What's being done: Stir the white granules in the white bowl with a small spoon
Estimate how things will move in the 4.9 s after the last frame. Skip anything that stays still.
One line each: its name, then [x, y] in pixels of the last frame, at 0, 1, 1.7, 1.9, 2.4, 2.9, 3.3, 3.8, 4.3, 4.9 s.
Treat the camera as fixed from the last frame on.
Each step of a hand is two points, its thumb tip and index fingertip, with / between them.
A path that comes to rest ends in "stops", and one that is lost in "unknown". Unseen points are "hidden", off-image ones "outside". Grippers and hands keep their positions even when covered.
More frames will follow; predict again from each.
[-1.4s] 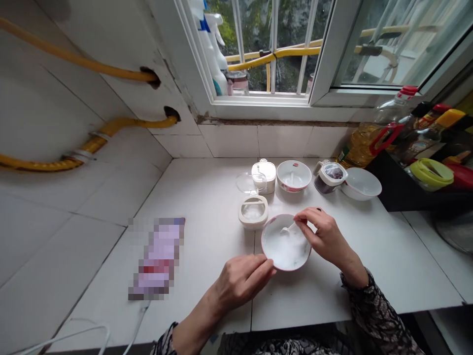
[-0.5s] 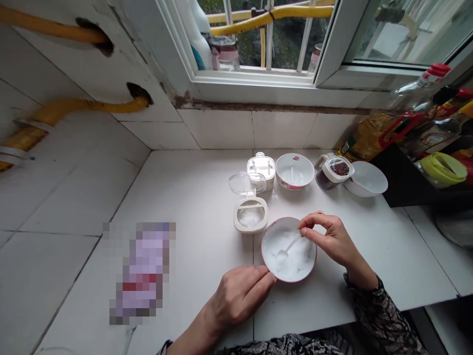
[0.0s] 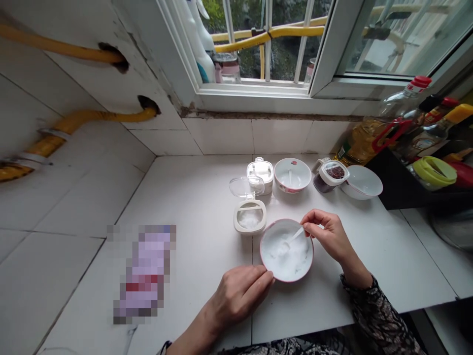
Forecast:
small white plastic spoon: [293, 238] [289, 238] [269, 222] [273, 215] [280, 252] [292, 249] [289, 237] [270, 221] [294, 255] [295, 244]
right hand: [304, 224]/[301, 228] [302, 224]/[301, 227] [288, 226]/[277, 229] [302, 224]/[295, 223] [292, 236]/[289, 245] [305, 230]/[302, 235] [304, 222]/[301, 224] [295, 228]/[283, 229] [304, 238]/[298, 249] [308, 227]/[304, 231]

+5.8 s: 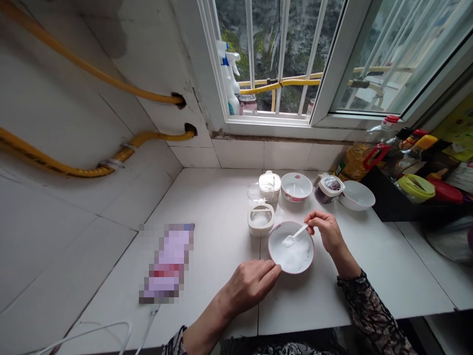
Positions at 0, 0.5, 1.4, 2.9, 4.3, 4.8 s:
small white plastic spoon: [296, 234] [277, 217] [294, 243] [298, 235] [289, 219] [281, 215]
right hand: [309, 222]/[306, 223] [293, 224]/[283, 224] [308, 231]/[303, 235] [312, 227]/[307, 233] [304, 215]/[301, 215] [296, 223]/[288, 221]

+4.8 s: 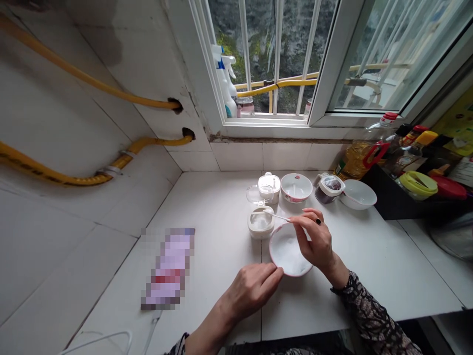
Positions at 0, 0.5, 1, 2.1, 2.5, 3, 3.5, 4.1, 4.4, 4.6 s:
small white plastic spoon: [281, 217] [291, 245] [295, 242] [291, 224] [293, 243] [296, 241] [296, 250] [292, 227] [279, 218] [283, 223]
right hand: [297, 225]/[288, 224] [299, 238]/[294, 245] [308, 229]/[305, 232] [310, 225]/[303, 228] [303, 235]/[300, 243] [308, 232]/[305, 237] [307, 236]/[304, 241] [307, 220]/[305, 220] [296, 223]/[290, 225] [296, 231]/[282, 233]

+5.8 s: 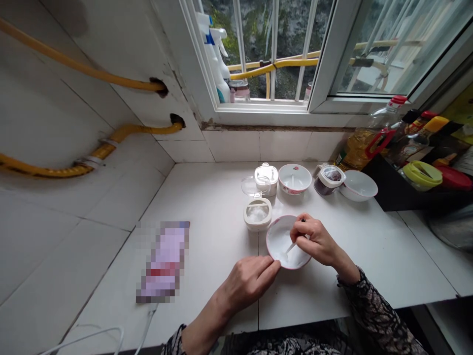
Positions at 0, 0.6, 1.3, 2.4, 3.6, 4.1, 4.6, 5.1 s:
small white plastic spoon: [291, 247] [292, 231] [276, 213] [297, 245] [269, 212] [293, 234] [294, 249] [297, 236]
right hand: [299, 237]/[297, 247] [308, 219]/[305, 222] [296, 224]/[284, 225] [308, 229]/[302, 236] [289, 216]/[279, 219] [308, 225]/[302, 230] [307, 234]/[301, 242] [310, 224]/[306, 227]

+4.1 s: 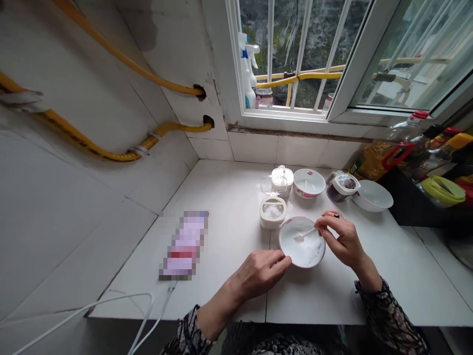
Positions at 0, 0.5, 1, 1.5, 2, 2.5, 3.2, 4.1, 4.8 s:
small white plastic spoon: [306, 234] [306, 249] [309, 238] [295, 204] [284, 212] [281, 212] [312, 235] [307, 231] [295, 211]
right hand: [321, 227]/[316, 231] [319, 237]/[312, 243] [323, 227]/[318, 229] [310, 206]/[305, 205] [298, 215]/[285, 217] [295, 214]/[281, 217] [325, 222]/[320, 227] [320, 220]/[317, 222] [314, 214]/[308, 214]

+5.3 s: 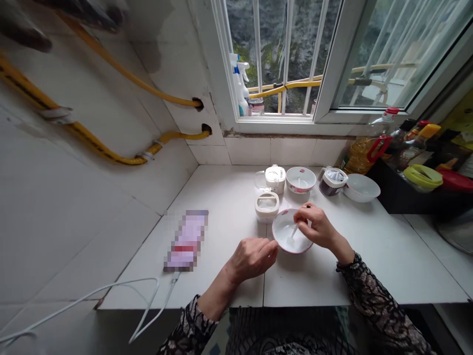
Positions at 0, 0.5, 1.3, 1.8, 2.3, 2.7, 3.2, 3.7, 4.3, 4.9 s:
small white plastic spoon: [294, 233] [297, 227] [278, 205] [298, 223] [296, 225] [296, 222] [288, 203] [289, 208] [291, 231] [292, 213]
right hand: [301, 220]/[297, 227] [306, 211]/[304, 215] [291, 207]/[283, 208] [305, 215]/[301, 221] [307, 213]/[303, 217] [307, 210]/[304, 214] [303, 200]/[300, 200] [306, 203]/[300, 206] [300, 219]/[297, 224] [306, 206]/[303, 207]

